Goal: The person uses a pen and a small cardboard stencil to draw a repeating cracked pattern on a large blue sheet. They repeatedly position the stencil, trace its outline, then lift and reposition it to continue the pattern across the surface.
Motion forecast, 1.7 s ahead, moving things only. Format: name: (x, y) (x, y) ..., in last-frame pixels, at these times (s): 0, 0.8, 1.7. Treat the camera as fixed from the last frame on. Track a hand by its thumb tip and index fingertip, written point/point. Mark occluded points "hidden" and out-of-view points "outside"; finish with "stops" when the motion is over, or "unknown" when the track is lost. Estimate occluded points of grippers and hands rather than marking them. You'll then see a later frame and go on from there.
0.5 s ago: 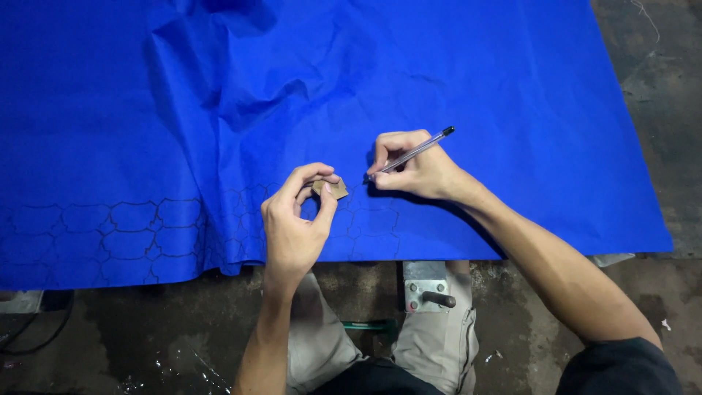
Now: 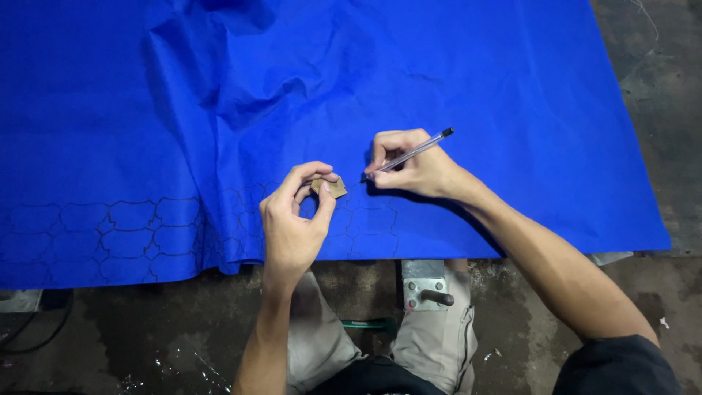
clear pen with black cap: (409, 155) (438, 152) (435, 160)
right hand: (366, 180)/(374, 174) (395, 174)/(395, 165) (391, 179)/(400, 176)

